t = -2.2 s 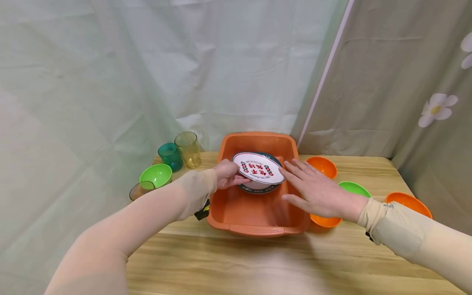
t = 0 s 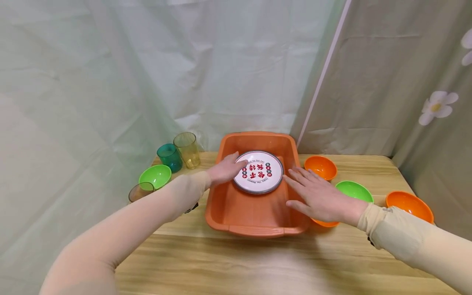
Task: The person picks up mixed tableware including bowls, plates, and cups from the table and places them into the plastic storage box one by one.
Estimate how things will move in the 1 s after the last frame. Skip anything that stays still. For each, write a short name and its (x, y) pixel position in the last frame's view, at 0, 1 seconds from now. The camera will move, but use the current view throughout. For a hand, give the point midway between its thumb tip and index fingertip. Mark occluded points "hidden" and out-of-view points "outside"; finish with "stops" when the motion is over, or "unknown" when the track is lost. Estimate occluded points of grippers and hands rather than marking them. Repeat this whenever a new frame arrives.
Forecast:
left hand: (235, 156) (232, 186)
right hand: (278, 190) (288, 189)

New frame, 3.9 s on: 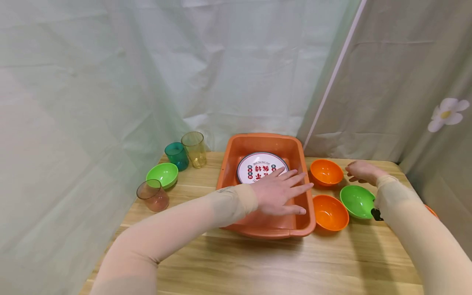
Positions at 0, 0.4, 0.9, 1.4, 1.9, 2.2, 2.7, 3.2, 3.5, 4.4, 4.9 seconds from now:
orange plastic bowl: (326, 173) (326, 173) (326, 173) (326, 173) (326, 173) (326, 173) (327, 172) (331, 169) (333, 168) (341, 163) (326, 163)
right hand: (341, 169) (339, 169) (336, 172) (332, 176) stops

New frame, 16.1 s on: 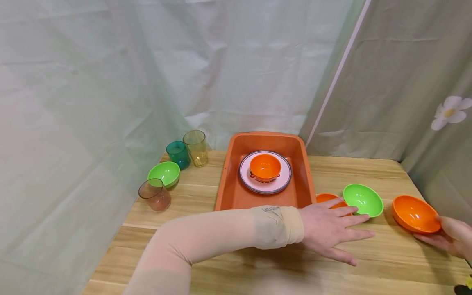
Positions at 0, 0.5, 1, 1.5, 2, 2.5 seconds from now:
orange plastic bowl: (416, 216) (413, 200) (411, 183) (381, 173) (339, 169) (302, 168)

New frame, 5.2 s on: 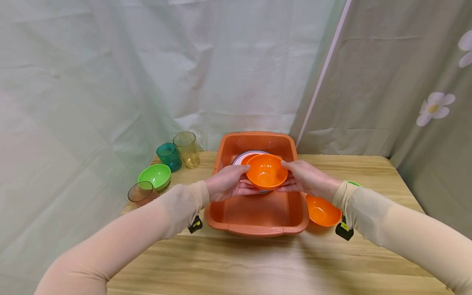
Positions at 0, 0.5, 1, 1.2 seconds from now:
orange plastic bowl: (266, 172) (261, 167) (253, 161) (251, 160)
left hand: (245, 168) (239, 165) (232, 160) (230, 158)

